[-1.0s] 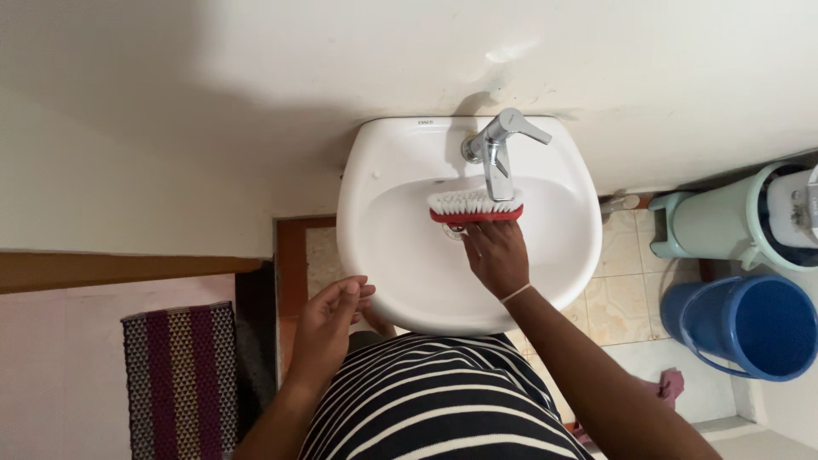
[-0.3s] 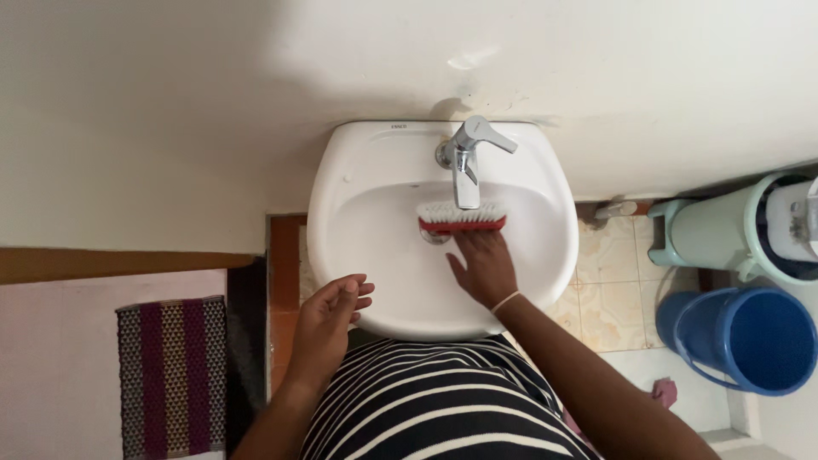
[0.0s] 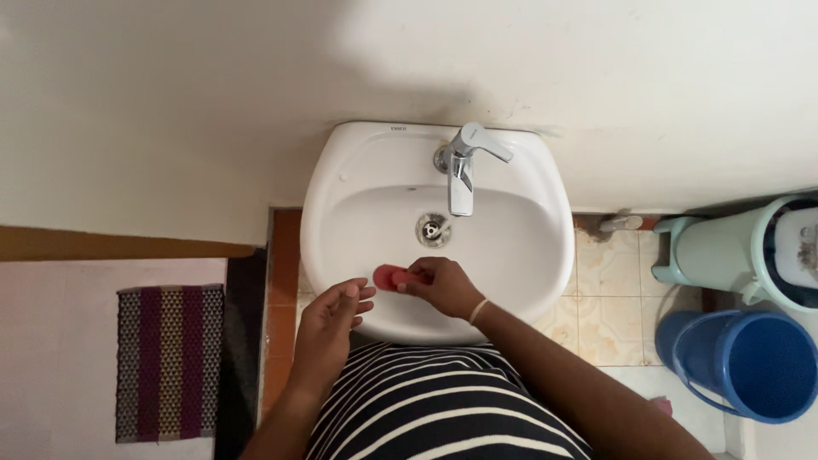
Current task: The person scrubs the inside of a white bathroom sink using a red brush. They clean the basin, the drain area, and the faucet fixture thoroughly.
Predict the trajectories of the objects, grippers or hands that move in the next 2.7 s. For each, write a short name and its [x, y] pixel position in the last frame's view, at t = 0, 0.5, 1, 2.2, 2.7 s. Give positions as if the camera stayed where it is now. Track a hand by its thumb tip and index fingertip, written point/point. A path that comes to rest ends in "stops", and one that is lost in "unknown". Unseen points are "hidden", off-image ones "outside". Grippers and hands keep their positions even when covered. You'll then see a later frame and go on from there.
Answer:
red scrub brush with white bristles: [404, 280] [427, 269] [398, 267] [391, 241] [429, 281]
left hand: [353, 287]/[368, 282] [360, 290]/[375, 284] [370, 308]/[386, 302] stops
right hand: [403, 288]/[410, 275] [420, 276]/[423, 270] [390, 260]/[396, 261] [379, 251]/[381, 240] [425, 278]/[427, 272]

